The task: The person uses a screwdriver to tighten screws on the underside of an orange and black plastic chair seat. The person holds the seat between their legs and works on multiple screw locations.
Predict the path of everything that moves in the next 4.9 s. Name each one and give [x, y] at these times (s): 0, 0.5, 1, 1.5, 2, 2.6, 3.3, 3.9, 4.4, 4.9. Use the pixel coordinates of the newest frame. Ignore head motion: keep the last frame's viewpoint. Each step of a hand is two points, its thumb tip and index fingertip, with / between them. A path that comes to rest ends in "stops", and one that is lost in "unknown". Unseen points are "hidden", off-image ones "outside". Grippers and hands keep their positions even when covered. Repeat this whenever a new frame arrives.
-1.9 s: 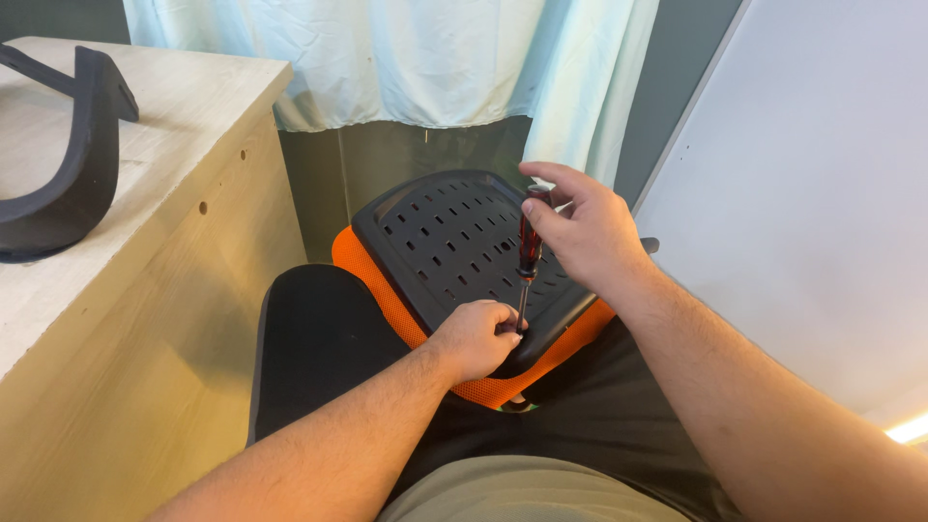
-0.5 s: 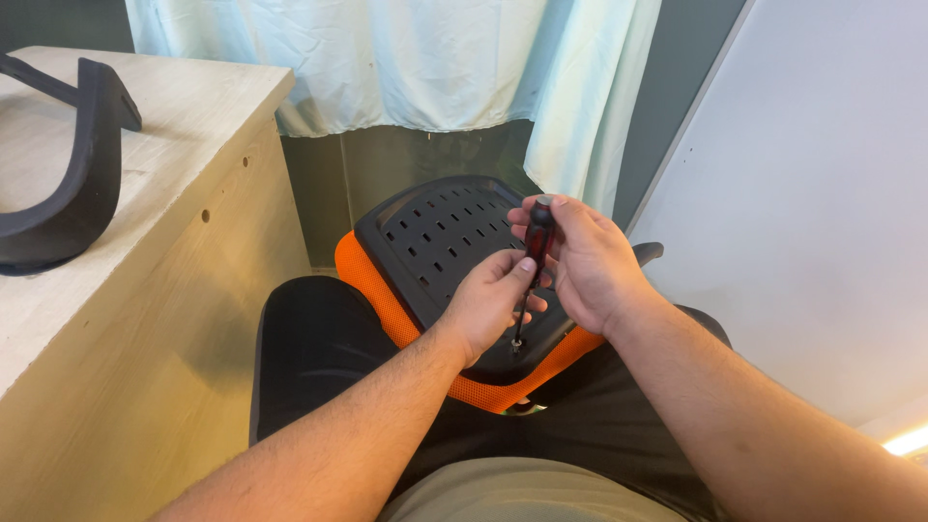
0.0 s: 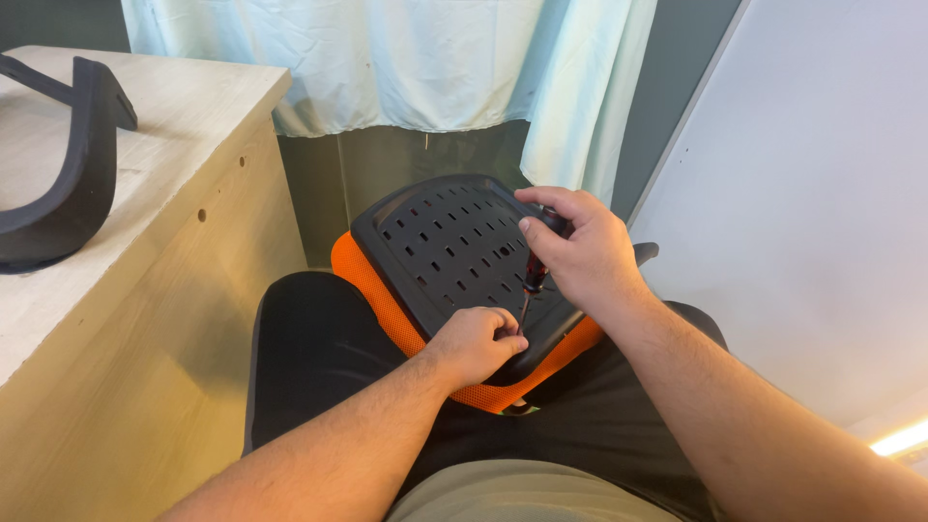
left hand: [519, 348]/[510, 341] [512, 342]/[502, 336] [513, 346]/[512, 343] [518, 342]/[511, 335] [516, 342]/[513, 336] [511, 337]/[498, 336] [511, 337]/[510, 332] [502, 334]/[510, 331] [511, 338]/[511, 333] [510, 339]/[503, 336]
right hand: [529, 228]/[524, 200] [545, 211]/[531, 183] [541, 220]/[529, 188] [541, 209]/[526, 180] [548, 214]/[537, 181] [546, 213]/[529, 180] [550, 209]/[533, 181] [545, 214]/[531, 185] [548, 210]/[540, 181] [547, 212]/[540, 189]

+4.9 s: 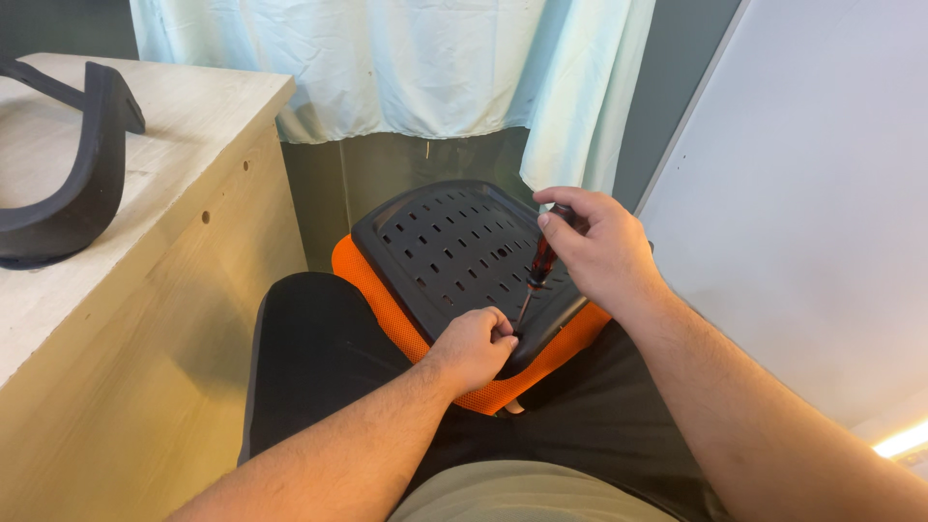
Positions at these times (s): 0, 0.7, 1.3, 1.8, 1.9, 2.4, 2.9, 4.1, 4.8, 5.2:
left hand: [512, 343]/[505, 340] [514, 337]/[506, 334] [513, 342]/[509, 337] [521, 344]/[510, 342] [522, 340]/[509, 339] [514, 346]/[515, 338] [537, 296]/[537, 275] [534, 286]/[539, 277] [527, 280]/[543, 279] [527, 280]/[537, 273]
right hand: [549, 217]/[542, 195] [550, 227]/[546, 200] [544, 217]/[536, 192] [543, 226]/[540, 198] [549, 212]/[540, 183] [548, 221]/[542, 191] [552, 223]/[535, 206] [563, 209]/[537, 219] stops

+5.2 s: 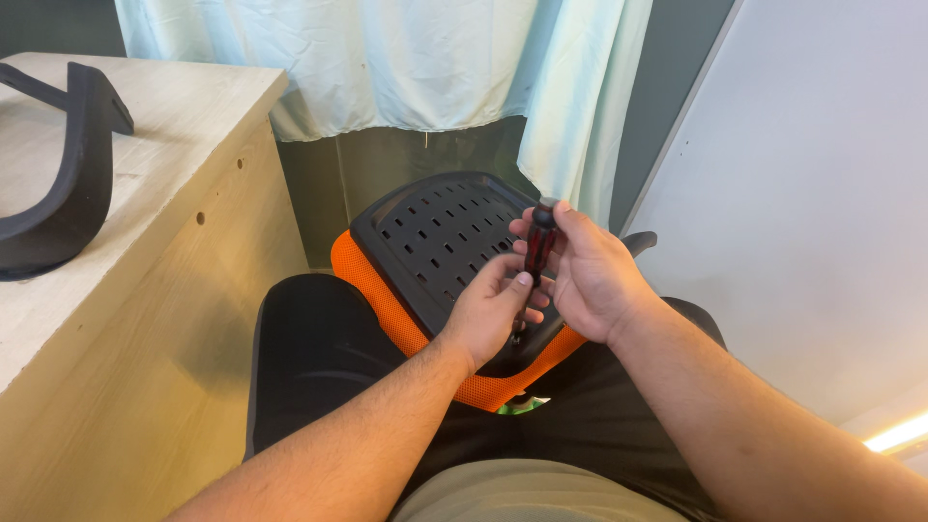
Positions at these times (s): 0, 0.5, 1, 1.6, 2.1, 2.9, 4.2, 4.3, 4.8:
left hand: [527, 273]/[538, 266] [528, 277]/[541, 271] [524, 284]/[521, 277] [522, 276]/[540, 271] [526, 280]/[544, 276] [538, 293]/[537, 278] [536, 286]/[539, 283] [533, 279]/[546, 278] [529, 283]/[539, 280]
right hand: [562, 205]/[535, 218] [569, 210]/[537, 215] [558, 210]/[537, 215] [555, 211]/[535, 209] [565, 209]/[537, 209] [569, 199]/[546, 212] stops

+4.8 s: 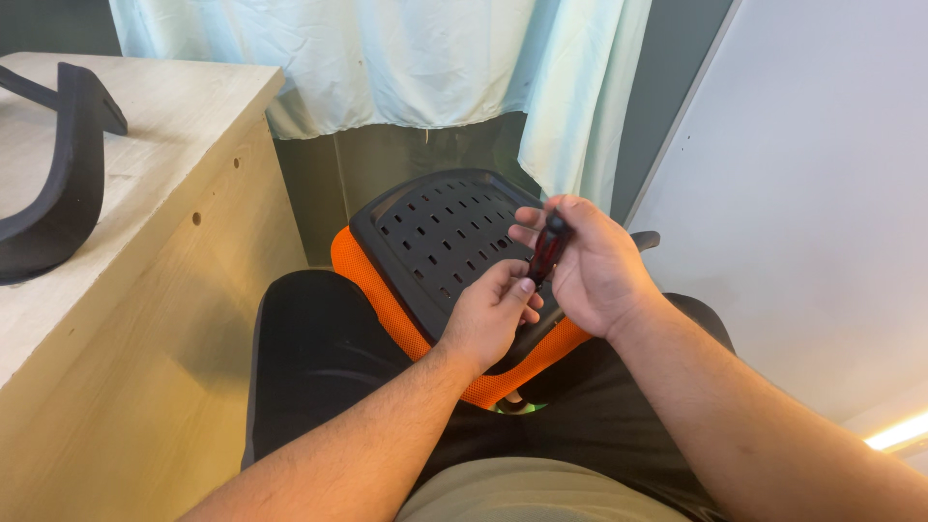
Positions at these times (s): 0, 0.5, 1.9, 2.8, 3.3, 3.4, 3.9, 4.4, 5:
red and black screwdriver: [542, 262] [535, 261] [529, 258] [543, 255] [536, 279] [537, 280] [536, 278] [523, 280] [519, 283]
left hand: [528, 283]/[538, 279] [536, 289]/[531, 276] [521, 285]/[533, 287] [464, 342]/[479, 331] [473, 350]/[499, 338] [473, 350]/[499, 338] [473, 357]/[499, 330] [484, 338]/[488, 333] [487, 338]/[486, 337]
right hand: [571, 199]/[547, 208] [563, 196]/[543, 203] [554, 208]/[542, 195] [551, 249]/[568, 174] [539, 284]/[553, 219] [541, 281]/[554, 217] [540, 283]/[547, 220] [527, 284]/[536, 225] [522, 287]/[531, 233]

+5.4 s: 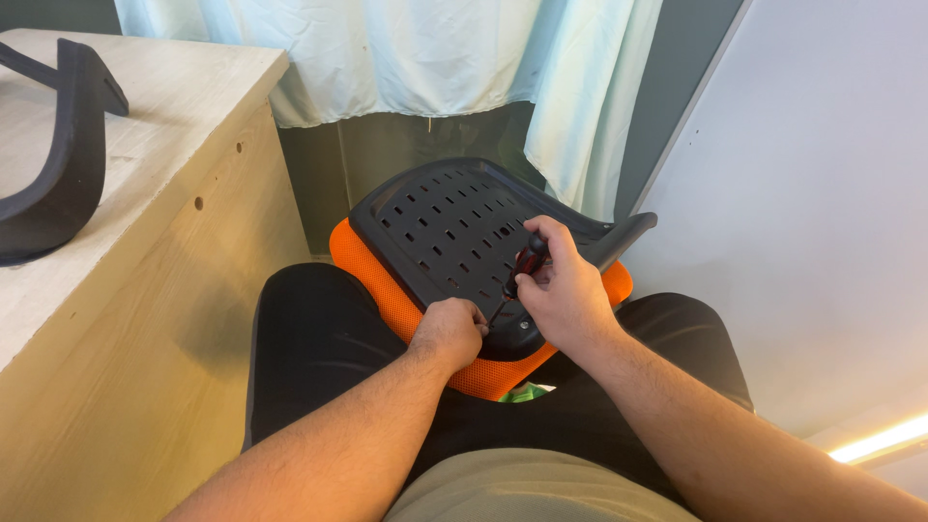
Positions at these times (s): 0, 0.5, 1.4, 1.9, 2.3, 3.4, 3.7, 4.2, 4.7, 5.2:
left hand: [487, 330]/[483, 329] [491, 332]/[486, 332] [494, 338]/[487, 343] [493, 343]/[485, 339] [494, 344]/[485, 345] [492, 344]/[487, 342] [498, 346]/[490, 344] [518, 308]/[519, 290] [520, 286]/[528, 274] [516, 291]/[517, 288]
right hand: [519, 281]/[529, 228] [517, 283]/[524, 230] [515, 287]/[517, 232] [504, 268]/[501, 229] [511, 264]/[496, 229] [507, 245]/[490, 226] [528, 241]/[510, 215] [526, 236]/[509, 224] [533, 230]/[517, 212] [528, 234]/[517, 219]

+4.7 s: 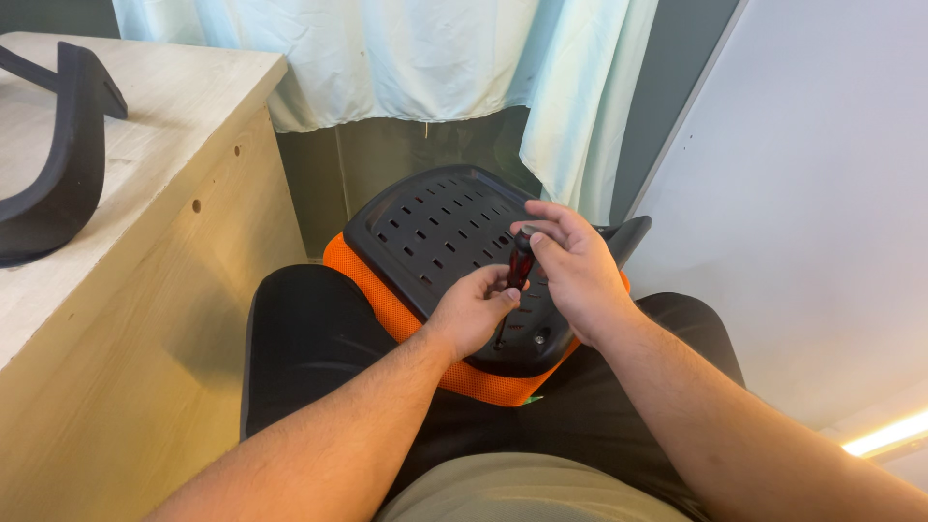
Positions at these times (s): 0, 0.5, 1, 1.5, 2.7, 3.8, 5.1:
left hand: [520, 290]/[528, 278] [516, 295]/[517, 292] [509, 307]/[503, 296] [510, 302]/[505, 290] [505, 292]/[514, 278] stops

